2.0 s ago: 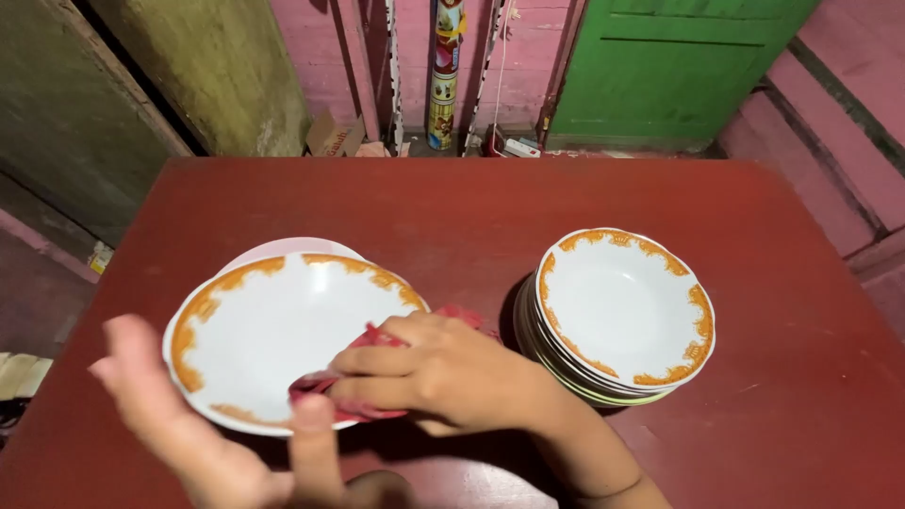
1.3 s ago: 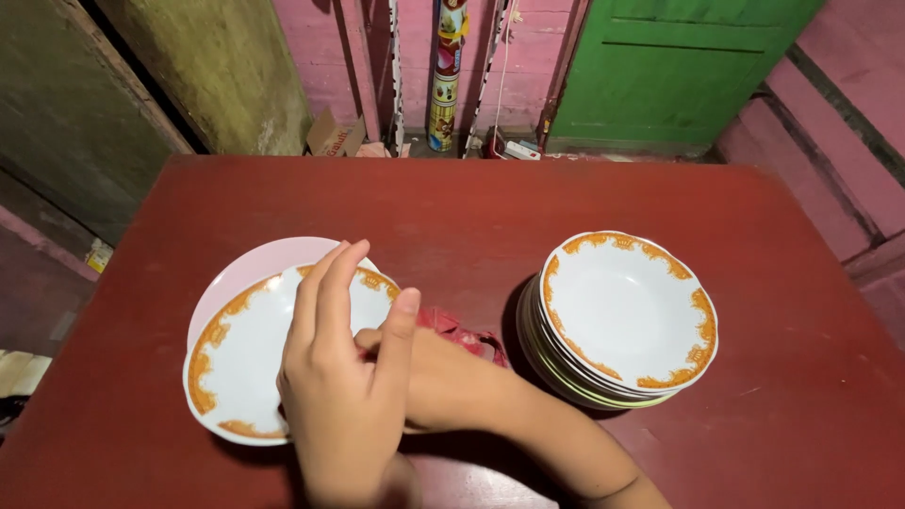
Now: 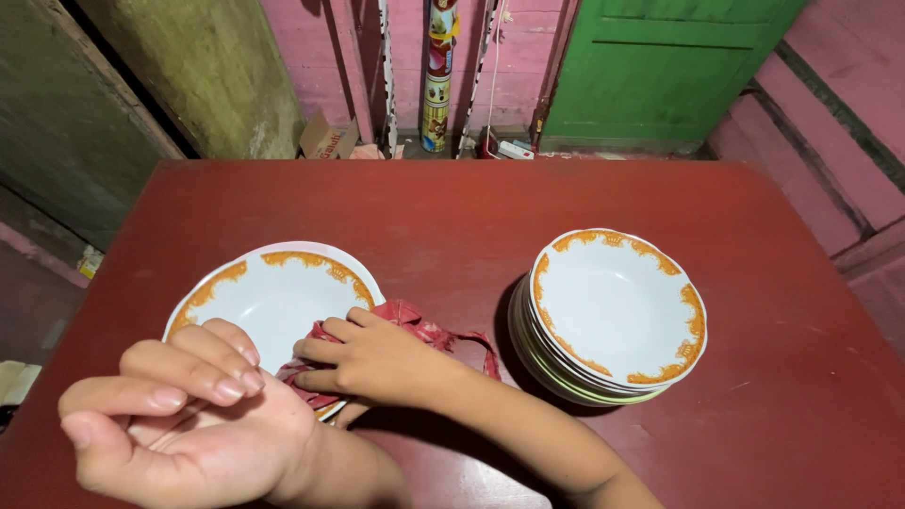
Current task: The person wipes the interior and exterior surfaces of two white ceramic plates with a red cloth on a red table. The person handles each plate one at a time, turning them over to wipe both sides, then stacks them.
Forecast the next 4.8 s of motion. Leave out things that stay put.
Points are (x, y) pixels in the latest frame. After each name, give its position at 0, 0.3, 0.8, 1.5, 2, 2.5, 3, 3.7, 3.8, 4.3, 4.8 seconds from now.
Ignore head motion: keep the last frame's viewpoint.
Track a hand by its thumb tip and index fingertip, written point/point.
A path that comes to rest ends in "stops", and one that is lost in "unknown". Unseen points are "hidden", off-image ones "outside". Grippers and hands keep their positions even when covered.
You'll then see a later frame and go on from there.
white plate with orange rim: (619, 307) (619, 307) (619, 307) (619, 307) (619, 307) (620, 299) (571, 264) (444, 181) (424, 187) (435, 253) (452, 216)
red cloth: (371, 346) (374, 344) (373, 341) (556, 227) (591, 246) (586, 248) (601, 248) (446, 255) (483, 230) (448, 246) (431, 238)
left hand: (80, 423)/(170, 404) (99, 413)/(189, 396) (86, 421)/(177, 401) (387, 216)/(408, 223) (566, 313)/(527, 285) (556, 299)/(527, 280) (523, 244)/(518, 247) (345, 195)/(350, 164) (328, 197)/(344, 168) (379, 213)/(419, 183) (368, 213)/(389, 179)
right hand: (328, 436)/(300, 374) (326, 443)/(302, 383) (358, 383)/(334, 354) (542, 235)/(539, 206) (563, 244)/(581, 215) (555, 248)/(574, 216) (565, 248)/(592, 222) (462, 300)/(422, 254) (480, 254)/(452, 221) (445, 311)/(425, 240) (417, 287)/(418, 225)

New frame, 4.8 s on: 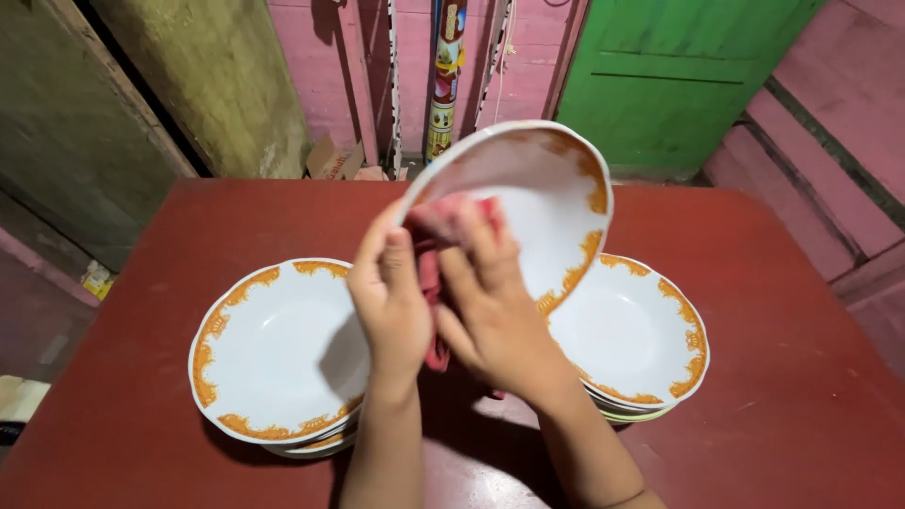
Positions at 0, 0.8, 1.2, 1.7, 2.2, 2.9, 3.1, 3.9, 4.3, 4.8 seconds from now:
white plate with orange rim: (501, 229) (475, 224) (492, 254) (474, 215) (498, 229) (500, 234) (488, 228) (476, 232) (498, 226) hidden
red cloth: (445, 254) (435, 256) (518, 219) (503, 235) (429, 266) (449, 254) (485, 241) (502, 234) (446, 265) (540, 270)
left hand: (389, 229)/(408, 198) (361, 234)/(380, 201) (431, 251)/(451, 219) (340, 246)/(358, 211) (365, 242)/(390, 211) (396, 233)/(397, 216) (387, 223)/(384, 212) (371, 232)/(379, 216) (393, 227)/(407, 208) (460, 263)/(437, 194)
right hand: (431, 301)/(433, 242) (440, 292)/(434, 240) (509, 253)/(576, 182) (505, 274)/(510, 217) (432, 320)/(423, 275) (452, 293)/(447, 245) (490, 271)/(494, 216) (524, 257)/(512, 219) (424, 352)/(424, 261) (499, 302)/(520, 242)

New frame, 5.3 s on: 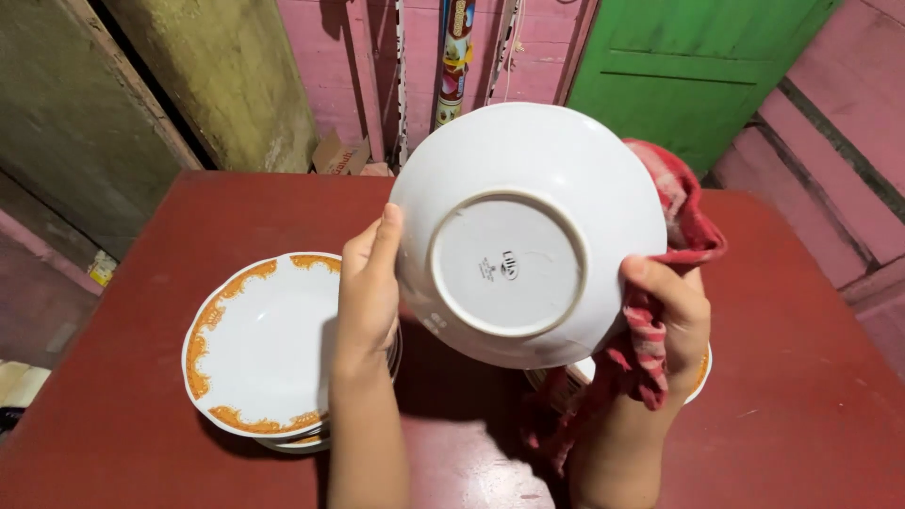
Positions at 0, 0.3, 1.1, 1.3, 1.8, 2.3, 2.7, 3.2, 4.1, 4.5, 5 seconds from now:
white plate with orange rim: (526, 235) (482, 233) (454, 205) (468, 219) (495, 256) (425, 201) (449, 210) (504, 288) (419, 209) (443, 216) (472, 261)
red cloth: (673, 254) (635, 212) (466, 265) (453, 268) (580, 204) (531, 239) (470, 269) (554, 226) (527, 244) (479, 265) (553, 214)
left hand: (389, 196)/(434, 209) (350, 187)/(391, 203) (338, 235)/(374, 274) (371, 248)/(397, 316) (414, 246)/(418, 311) (286, 243)/(328, 184) (354, 233)/(406, 266) (474, 283)/(426, 335) (282, 249)/(321, 192) (332, 241)/(384, 214) (414, 279)/(397, 339)
right hand: (629, 263)/(641, 195) (611, 220)/(622, 186) (431, 320)/(439, 283) (425, 315)/(422, 299) (591, 214)/(590, 167) (503, 283)/(541, 218) (422, 321)/(434, 274) (548, 250)/(561, 189) (505, 294)/(536, 215) (440, 318)/(450, 267) (542, 245)/(562, 187)

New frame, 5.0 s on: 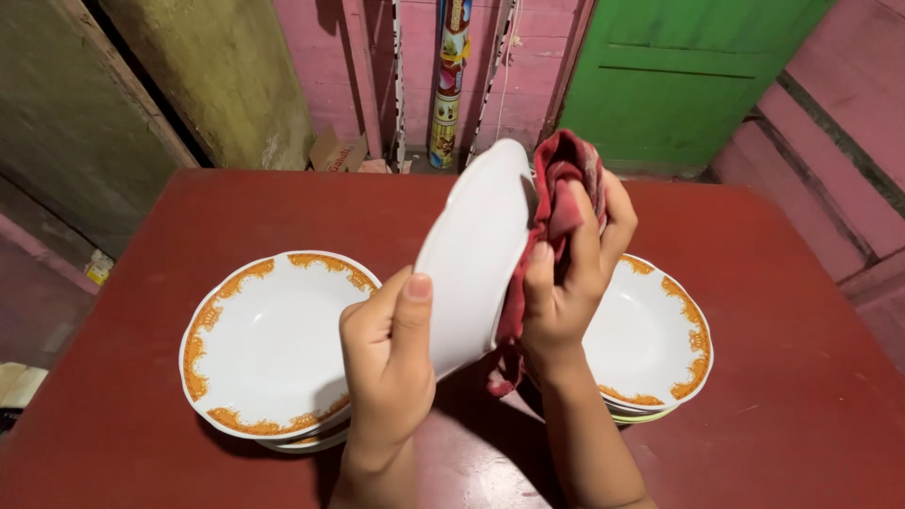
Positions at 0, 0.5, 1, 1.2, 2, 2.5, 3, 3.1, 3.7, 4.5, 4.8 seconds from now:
white plate with orange rim: (475, 262) (481, 270) (462, 236) (478, 246) (502, 268) (506, 272) (494, 264) (495, 274) (490, 267) (401, 214) (455, 230)
red cloth: (557, 212) (526, 242) (552, 198) (529, 226) (548, 225) (561, 244) (520, 256) (532, 242) (522, 242) (463, 260) (465, 276)
left hand: (415, 280)/(399, 341) (438, 265)/(422, 321) (385, 268)/(387, 329) (422, 252)/(417, 313) (475, 266)/(445, 323) (474, 276)/(438, 333) (450, 269)/(426, 328) (464, 276)/(430, 332) (464, 261)/(437, 319) (308, 240)/(328, 203) (383, 238)/(408, 262)
right hand: (546, 244)/(566, 185) (518, 281)/(523, 234) (546, 228)/(564, 179) (529, 256)/(527, 221) (558, 241)/(554, 218) (568, 263)/(555, 250) (506, 291)/(503, 269) (535, 263)/(531, 243) (510, 276)/(506, 253) (452, 286)/(456, 255) (437, 327)/(446, 305)

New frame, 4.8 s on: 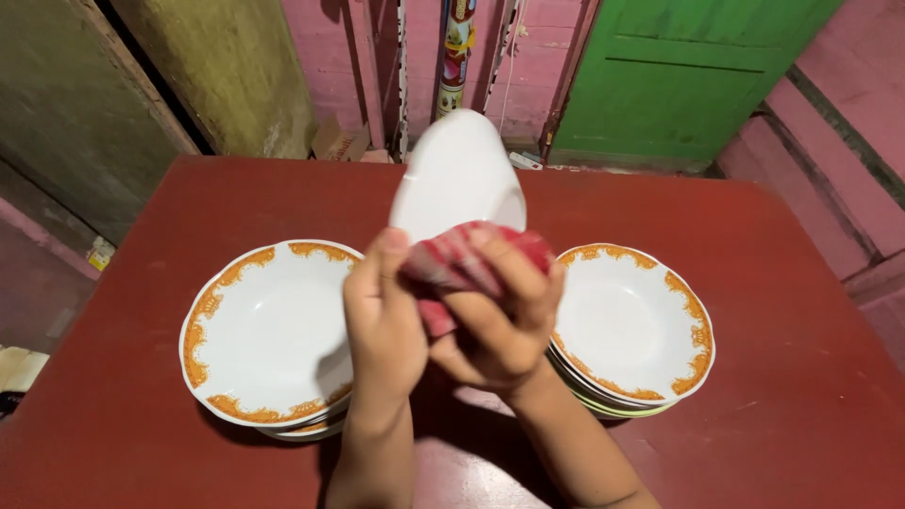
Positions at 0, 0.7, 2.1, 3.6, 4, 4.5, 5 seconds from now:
white plate with orange rim: (457, 219) (421, 209) (461, 243) (402, 202) (447, 213) (483, 282) (418, 202)
red cloth: (467, 266) (553, 194) (519, 241) (528, 212) (458, 278) (557, 202) (511, 237)
left hand: (384, 226)/(409, 251) (294, 223)/(354, 213) (389, 246)/(410, 305) (267, 257)/(298, 195) (347, 232)/(400, 255) (441, 270)/(411, 323) (277, 238)/(316, 184)
right hand: (438, 317)/(447, 295) (560, 220)/(563, 169) (503, 267)/(512, 240) (532, 234)/(536, 196) (422, 315)/(422, 300) (556, 213)/(559, 185) (507, 263)/(513, 237)

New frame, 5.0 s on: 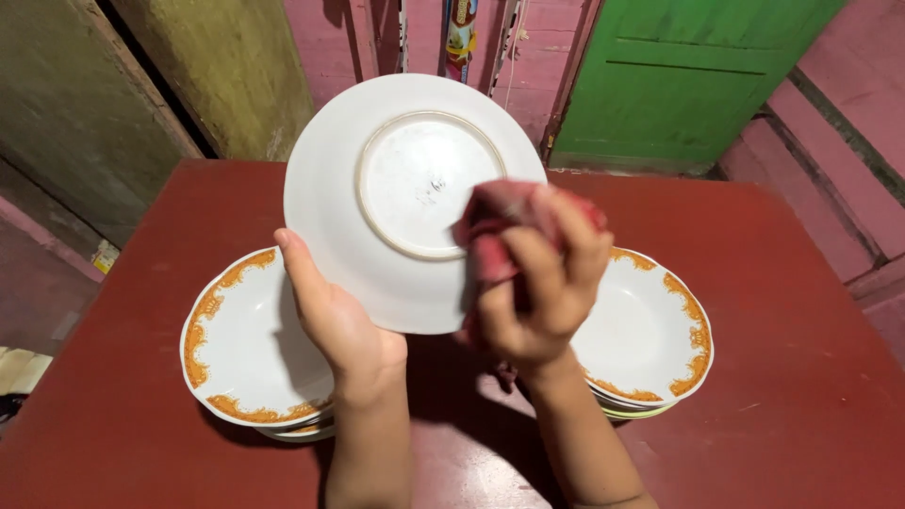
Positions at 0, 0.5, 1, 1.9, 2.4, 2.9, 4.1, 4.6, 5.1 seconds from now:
white plate with orange rim: (416, 204) (474, 256) (449, 246) (485, 270) (461, 257) (470, 258) (410, 215) (491, 294) (403, 210)
red cloth: (506, 238) (488, 259) (556, 197) (500, 259) (527, 249) (554, 241) (466, 277) (548, 231) (534, 222)
left hand: (276, 239)/(315, 186) (430, 247)/(455, 270) (347, 241)/(396, 275) (442, 254)/(460, 310) (387, 267)/(377, 328) (393, 281)/(384, 344) (295, 255)/(341, 224) (456, 297)/(414, 353) (264, 275)/(297, 208)
right hand: (503, 263)/(508, 237) (461, 296)/(466, 267) (569, 212)/(568, 172) (464, 292)/(483, 275) (517, 282)/(530, 254) (543, 273)/(557, 242) (436, 317)/(447, 294) (543, 247)/(549, 222) (537, 236)/(543, 210)

